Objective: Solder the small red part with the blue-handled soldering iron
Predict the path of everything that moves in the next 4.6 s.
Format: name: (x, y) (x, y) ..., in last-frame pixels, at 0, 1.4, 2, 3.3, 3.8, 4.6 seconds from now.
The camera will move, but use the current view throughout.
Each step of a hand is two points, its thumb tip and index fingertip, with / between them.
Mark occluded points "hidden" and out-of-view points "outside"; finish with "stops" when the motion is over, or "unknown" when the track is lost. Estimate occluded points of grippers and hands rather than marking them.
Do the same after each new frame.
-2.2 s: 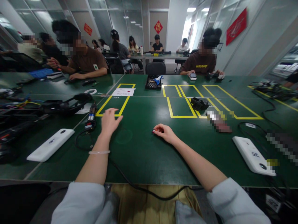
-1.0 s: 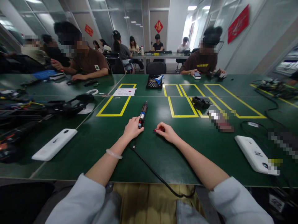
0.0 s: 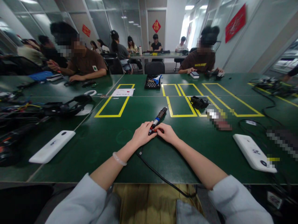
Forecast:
blue-handled soldering iron: (157, 120) (91, 116) stops
left hand: (156, 133)/(155, 122) (97, 124)/(88, 121) (109, 118)/(107, 118) (156, 130)/(154, 130) (156, 132)/(153, 130) (100, 123)/(88, 122)

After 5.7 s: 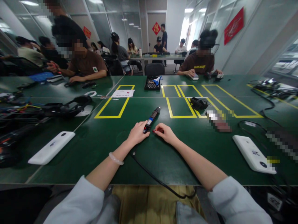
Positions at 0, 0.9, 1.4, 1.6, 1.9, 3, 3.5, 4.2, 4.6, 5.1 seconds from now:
blue-handled soldering iron: (150, 121) (156, 122) (156, 121) (156, 121) (145, 117) (92, 117) stops
left hand: (149, 133)/(149, 121) (153, 136)/(153, 123) (153, 134)/(153, 122) (153, 132)/(152, 122) (143, 128)/(141, 118) (98, 126)/(90, 124) (132, 123)/(132, 122) (154, 134)/(154, 130) stops

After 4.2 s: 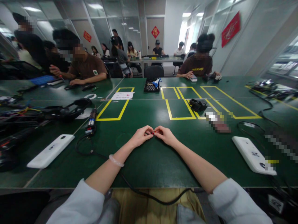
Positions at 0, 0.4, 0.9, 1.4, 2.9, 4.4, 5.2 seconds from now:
blue-handled soldering iron: (92, 122) (92, 122) (92, 122) (92, 119) (157, 123) (143, 119) (92, 119)
left hand: (153, 136)/(153, 132) (153, 133)/(154, 132) (154, 134)/(154, 133) (101, 124)/(90, 120) (154, 136)/(153, 125) (142, 129)/(138, 120) (96, 128)/(88, 127)

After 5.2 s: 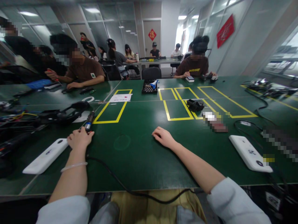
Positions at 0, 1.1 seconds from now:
left hand: (94, 131)/(86, 130) (149, 132)/(150, 129)

